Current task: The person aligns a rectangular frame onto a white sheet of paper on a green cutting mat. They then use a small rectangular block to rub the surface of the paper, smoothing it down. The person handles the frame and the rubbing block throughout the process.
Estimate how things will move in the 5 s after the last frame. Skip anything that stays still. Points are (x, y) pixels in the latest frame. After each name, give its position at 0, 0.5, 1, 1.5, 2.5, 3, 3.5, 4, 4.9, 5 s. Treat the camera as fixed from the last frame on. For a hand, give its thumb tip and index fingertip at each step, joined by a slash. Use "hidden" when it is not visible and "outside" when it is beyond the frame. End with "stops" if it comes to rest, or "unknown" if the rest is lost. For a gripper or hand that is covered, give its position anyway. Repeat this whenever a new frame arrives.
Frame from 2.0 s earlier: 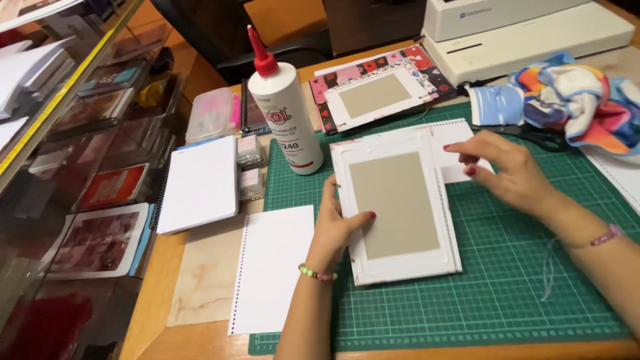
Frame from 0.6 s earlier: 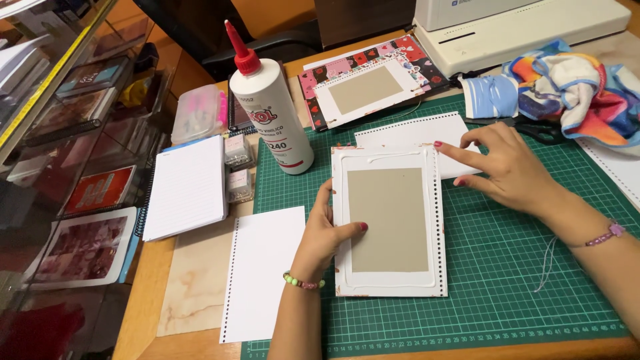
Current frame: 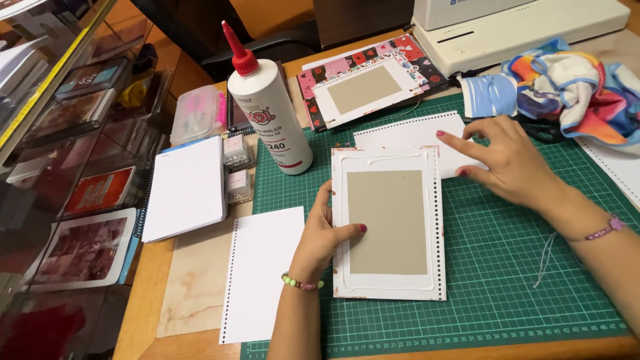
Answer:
white-bordered grey notebook cover board: (387, 222) (384, 219) (380, 215) (380, 215) (361, 203) (364, 203) (380, 215) (379, 215) (376, 212) (375, 211)
left hand: (363, 227)/(347, 186) (361, 225)/(343, 186) (356, 222)/(336, 180) (355, 222)/(335, 178) (339, 213)/(315, 175) (342, 213)/(319, 176) (355, 223)/(336, 179) (355, 222)/(336, 180) (353, 220)/(334, 175) (353, 219)/(333, 176)
right hand: (462, 171)/(441, 134) (460, 193)/(436, 164) (461, 211)/(436, 194) (455, 218)/(431, 182) (458, 271)/(424, 240) (484, 301)/(436, 262) (447, 166)/(414, 149) (445, 185)/(412, 159) (455, 241)/(419, 213) (455, 253)/(419, 224)

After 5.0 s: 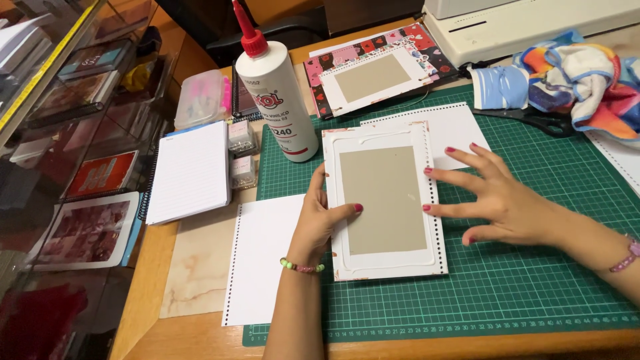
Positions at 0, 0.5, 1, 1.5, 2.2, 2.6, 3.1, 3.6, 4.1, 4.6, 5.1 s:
white-bordered grey notebook cover board: (383, 200) (379, 195) (379, 194) (380, 195) (374, 191) (376, 192) (379, 193) (382, 197) (384, 198) (388, 200) (396, 197)
left hand: (360, 207)/(340, 164) (356, 204)/(335, 162) (356, 203)/(336, 163) (357, 205)/(336, 162) (350, 200)/(330, 162) (352, 202)/(331, 162) (354, 202)/(334, 162) (358, 205)/(338, 164) (359, 206)/(341, 166) (365, 207)/(346, 166) (374, 206)/(352, 167)
right hand: (463, 244)/(427, 214) (472, 290)/(435, 251) (470, 304)/(433, 260) (456, 289)/(420, 243) (473, 288)/(436, 245) (472, 279)/(437, 233) (461, 249)/(430, 208) (453, 219)/(430, 180) (448, 181)/(425, 147) (446, 165)/(422, 135) (430, 165)/(413, 128)

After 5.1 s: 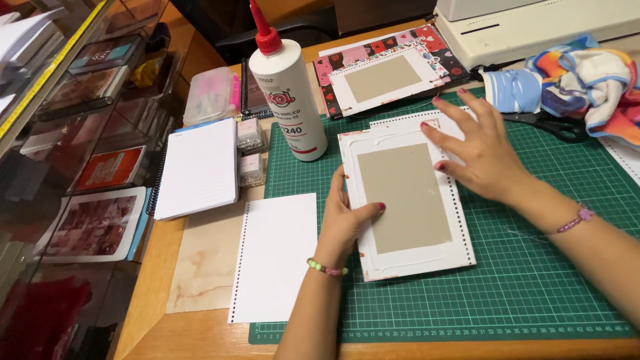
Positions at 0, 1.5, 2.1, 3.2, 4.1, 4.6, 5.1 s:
right hand: (439, 167)/(422, 130) (403, 187)/(386, 142) (433, 158)/(419, 122) (375, 185)/(359, 142) (368, 186)/(362, 136) (431, 166)/(421, 128) (430, 210)/(399, 184)

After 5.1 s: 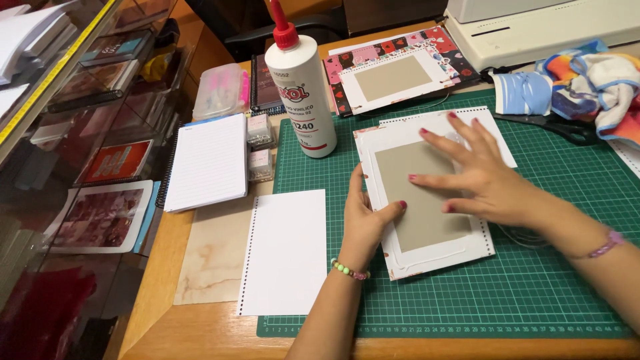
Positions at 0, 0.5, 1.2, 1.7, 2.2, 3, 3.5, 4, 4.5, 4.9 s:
white-bordered grey notebook cover board: (423, 195) (442, 213) (430, 166) (428, 167) (430, 169) (431, 169) (427, 165) (428, 167) stops
left hand: (402, 203)/(376, 165) (416, 217)/(396, 165) (394, 193)/(362, 159) (395, 194)/(362, 158) (395, 195)/(364, 159) (395, 194)/(365, 157) (391, 191)/(360, 156) (394, 193)/(362, 156) stops
right hand: (444, 207)/(412, 182) (445, 175)/(412, 91) (467, 142)/(496, 73) (461, 144)/(458, 99) (460, 147)/(448, 99) (471, 138)/(466, 102) (462, 161)/(452, 118) (445, 164)/(432, 108) (430, 189)/(406, 143) (419, 191)/(399, 141)

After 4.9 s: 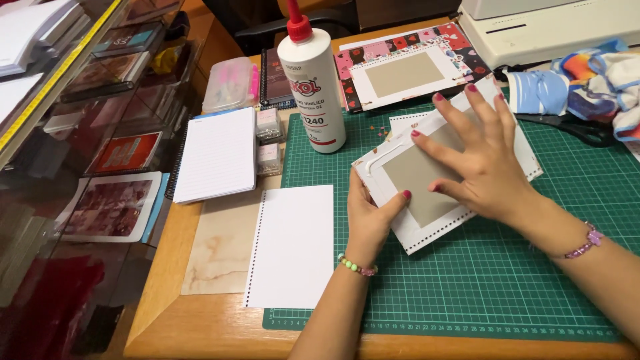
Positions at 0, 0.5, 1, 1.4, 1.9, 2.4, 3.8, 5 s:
white-bordered grey notebook cover board: (446, 166) (454, 173) (457, 184) (458, 187) (446, 186) (469, 216) (438, 188) (440, 188)
left hand: (407, 192)/(378, 155) (413, 195)/(387, 160) (415, 199)/(393, 165) (417, 201)/(394, 165) (408, 199)/(383, 161) (422, 215)/(410, 169) (409, 192)/(378, 166) (411, 193)/(380, 169)
right hand: (433, 190)/(414, 139) (401, 219)/(382, 167) (413, 213)/(392, 165) (411, 215)/(394, 166) (442, 233)/(415, 186) (466, 196)/(425, 122) (433, 164)/(426, 113) (437, 160)/(422, 112)

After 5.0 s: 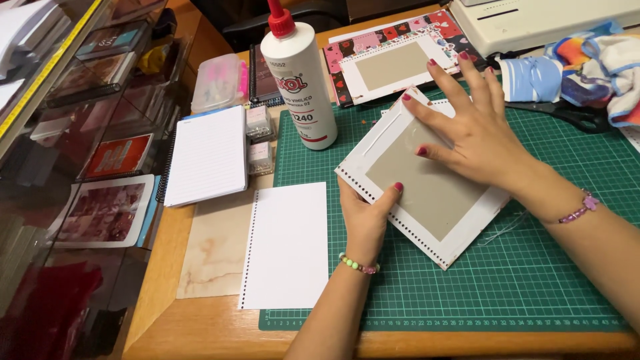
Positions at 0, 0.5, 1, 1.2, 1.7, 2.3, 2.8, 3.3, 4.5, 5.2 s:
white-bordered grey notebook cover board: (426, 179) (424, 178) (425, 177) (425, 179) (424, 182) (419, 178) (417, 178) (394, 201) (437, 262) (437, 262)
multicolored cloth: (590, 74) (590, 74) (590, 74) (590, 74) (590, 74) (590, 74) (590, 74) (590, 74) (620, 68) (620, 82)
left hand: (397, 185)/(366, 162) (396, 183)/(365, 161) (396, 182)/(366, 158) (398, 183)/(362, 157) (402, 185)/(362, 158) (394, 181)/(359, 165) (388, 182)/(358, 160) (381, 178)/(390, 131) (625, 120)/(600, 111) (606, 113)/(604, 122)
right hand: (420, 151)/(404, 103) (405, 179)/(382, 132) (380, 211)/(356, 169) (384, 195)/(370, 144) (388, 198)/(371, 149) (409, 182)/(397, 138) (440, 226)/(415, 181) (561, 182)/(498, 170) outside/(639, 98) (614, 118)/(616, 106)

